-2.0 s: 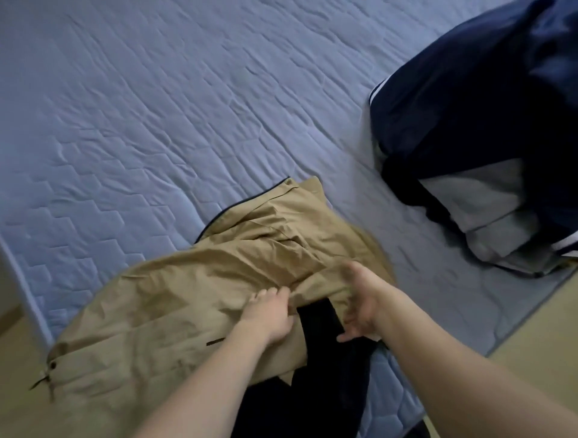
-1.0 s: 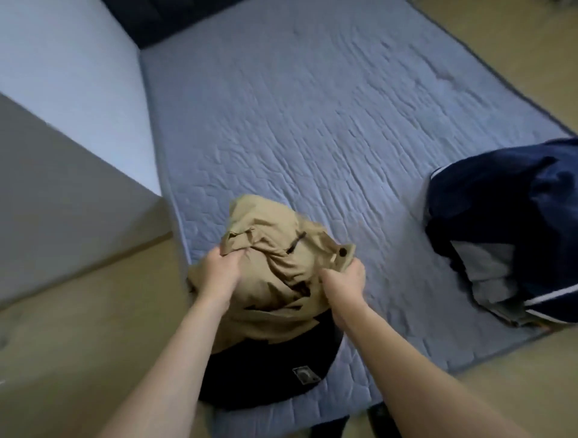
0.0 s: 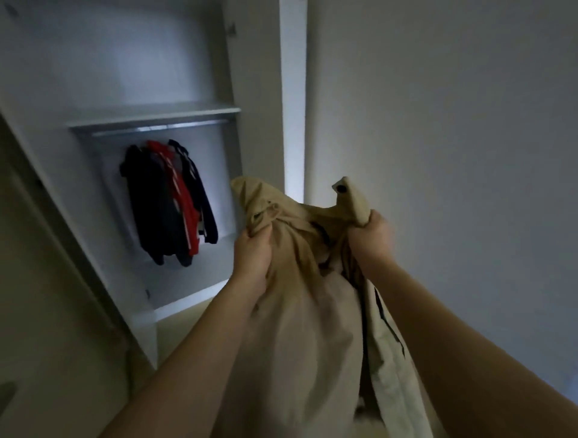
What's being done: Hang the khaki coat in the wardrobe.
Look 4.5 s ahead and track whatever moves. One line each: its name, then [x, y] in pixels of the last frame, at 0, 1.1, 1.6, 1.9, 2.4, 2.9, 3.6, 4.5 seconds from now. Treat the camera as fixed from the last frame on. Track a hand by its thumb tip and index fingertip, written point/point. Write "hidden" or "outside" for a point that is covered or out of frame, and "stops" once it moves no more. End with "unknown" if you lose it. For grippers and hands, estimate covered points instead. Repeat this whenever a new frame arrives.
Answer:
khaki and black coat: [312, 312] [193, 171] [165, 171] [170, 173] [179, 176] [199, 186] [200, 168] [212, 153]
white wire hanger: hidden hidden hidden hidden [118, 146] [165, 132] [178, 123] [191, 130]
left hand: [269, 224]/[271, 226] [119, 160]/[115, 165] [119, 167]/[114, 170] unknown
right hand: [356, 233]/[352, 223] [168, 123]/[170, 126] [152, 153]/[158, 152] unknown

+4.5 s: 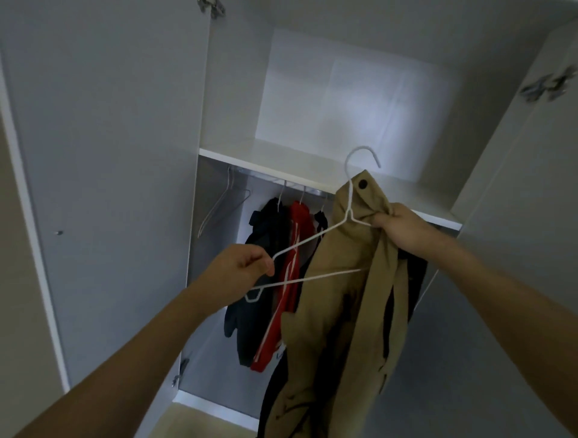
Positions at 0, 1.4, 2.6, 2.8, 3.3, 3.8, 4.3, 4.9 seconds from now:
khaki and black coat: [348, 312] [394, 347] [316, 325] [329, 324] [360, 303] [375, 318] [373, 320] [393, 315]
white wire hanger: [330, 248] [359, 264] [392, 186] [394, 170] [485, 154] [535, 184] [565, 211] outside
left hand: [266, 257]/[272, 272] [321, 327]/[292, 286] [335, 189]/[340, 199] [324, 193]/[321, 195] [318, 347]/[305, 344] [320, 375]/[346, 371] [310, 331]/[315, 306] [365, 340]/[367, 310]
right hand: [370, 216]/[363, 228] [390, 240]/[396, 259] [334, 247]/[351, 240] [348, 222]/[350, 231] [415, 198]/[410, 216] [454, 214]/[447, 224] [486, 220]/[461, 233] [501, 225]/[489, 231]

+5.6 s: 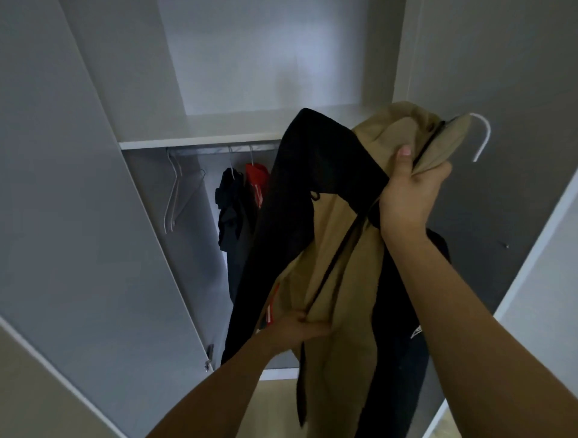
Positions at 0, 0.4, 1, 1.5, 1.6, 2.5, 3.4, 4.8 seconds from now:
khaki and black coat: [339, 262] [319, 302] [311, 319] [324, 340] [327, 343] [321, 345] [334, 352] [330, 383]
white wire hanger: [485, 122] [420, 173] [379, 213] [393, 218] [407, 221] [370, 246] [393, 271] [387, 291]
left hand: [337, 327]/[328, 313] [259, 261]/[253, 235] [280, 254]/[292, 256] [257, 302]/[263, 295] [240, 302]/[251, 298] [291, 259]/[298, 237] [280, 262]/[292, 259] [316, 285]/[309, 292]
right hand: [411, 147]/[423, 152] [378, 218]/[403, 206] [322, 272]/[319, 237] [340, 266]/[344, 275] [351, 269]/[355, 275] [329, 283]/[331, 290] [357, 295]/[353, 308] [356, 315]/[352, 328]

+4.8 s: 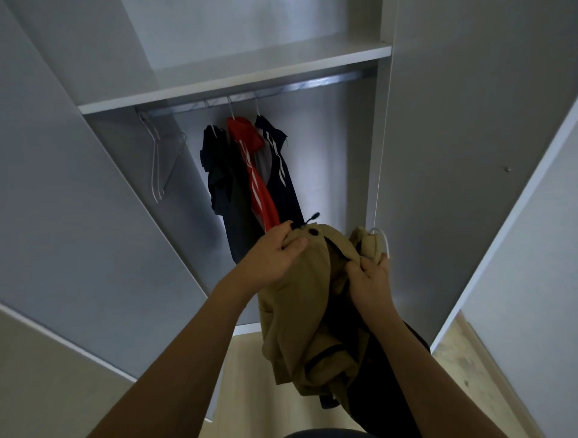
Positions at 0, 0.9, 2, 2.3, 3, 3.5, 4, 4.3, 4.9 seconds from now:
khaki and black coat: [330, 325] [329, 326] [322, 313] [320, 313] [322, 327] [330, 325] [339, 331] [334, 332] [332, 331]
white wire hanger: [381, 234] [381, 240] [359, 230] [353, 224] [364, 216] [369, 209] [352, 224] [338, 227] [337, 228]
left hand: [307, 236]/[301, 243] [299, 248]/[299, 253] [326, 244]/[318, 239] [295, 235]/[289, 239] [303, 241]/[304, 233] [303, 239]/[311, 234] [320, 247]/[318, 246] [322, 246]/[320, 253] [318, 249]/[319, 257]
right hand: [351, 261]/[349, 273] [353, 267]/[352, 282] [313, 267]/[311, 250] [320, 250]/[320, 273] [331, 250]/[326, 264] [344, 242]/[336, 255] [335, 258]/[321, 261] [328, 262]/[318, 261] [326, 263]/[318, 259]

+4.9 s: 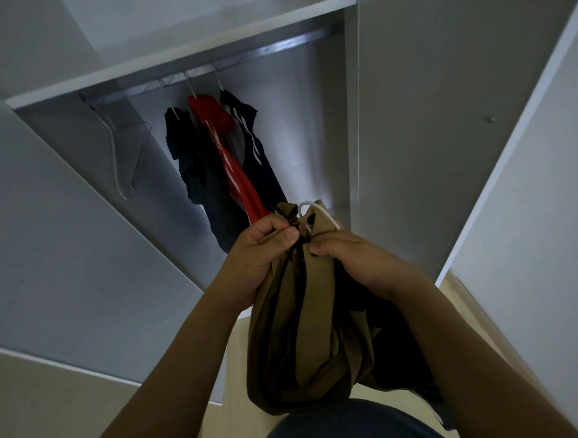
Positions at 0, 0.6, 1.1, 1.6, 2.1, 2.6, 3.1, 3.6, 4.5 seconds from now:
khaki and black coat: [321, 316] [325, 316] [324, 316] [322, 313] [321, 315] [320, 313] [312, 310] [314, 304] [330, 294]
white wire hanger: [315, 206] [317, 203] [315, 203] [316, 202] [317, 204] [323, 196] [317, 195] [327, 182] [343, 167]
left hand: [295, 232]/[297, 241] [298, 231]/[302, 236] [296, 233]/[301, 238] [291, 234]/[297, 229] [292, 238]/[299, 236] [292, 242]/[294, 241] [288, 247]/[289, 243] [292, 248]/[292, 247] [314, 264]/[312, 273]
right hand: [307, 245]/[298, 241] [310, 245]/[302, 244] [309, 246]/[302, 243] [310, 246]/[300, 254] [311, 249]/[301, 251] [309, 239]/[299, 249] [305, 236]/[299, 250] [308, 232]/[311, 252] [321, 215]/[319, 226]

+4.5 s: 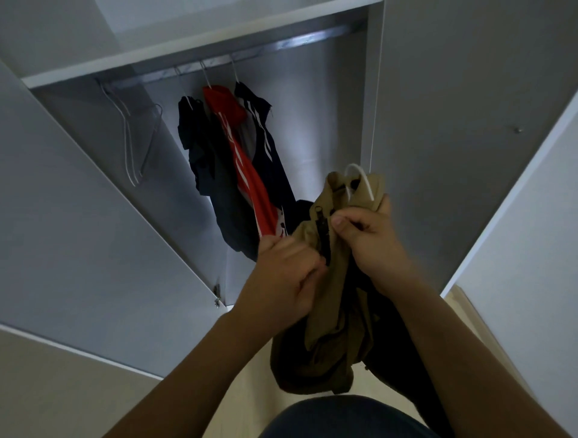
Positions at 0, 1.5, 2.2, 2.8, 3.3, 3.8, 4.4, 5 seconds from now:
khaki and black coat: [336, 298] [317, 296] [320, 272] [325, 262] [311, 280] [303, 280] [315, 266] [316, 256]
white wire hanger: [359, 169] [334, 187] [362, 165] [358, 136] [360, 142] [364, 144] [364, 127] [401, 98]
left hand: [322, 267]/[319, 276] [284, 194]/[290, 201] [219, 189]/[224, 200] [302, 218]/[305, 204] [276, 225]/[277, 231] [262, 249]/[255, 254] [290, 176]/[280, 184] [310, 159]/[309, 149]
right hand: [332, 216]/[329, 228] [304, 233]/[310, 243] [329, 217]/[334, 229] [334, 195]/[338, 206] [330, 196]/[334, 207] [320, 196]/[321, 208] [319, 196]/[323, 205] [338, 162]/[335, 169]

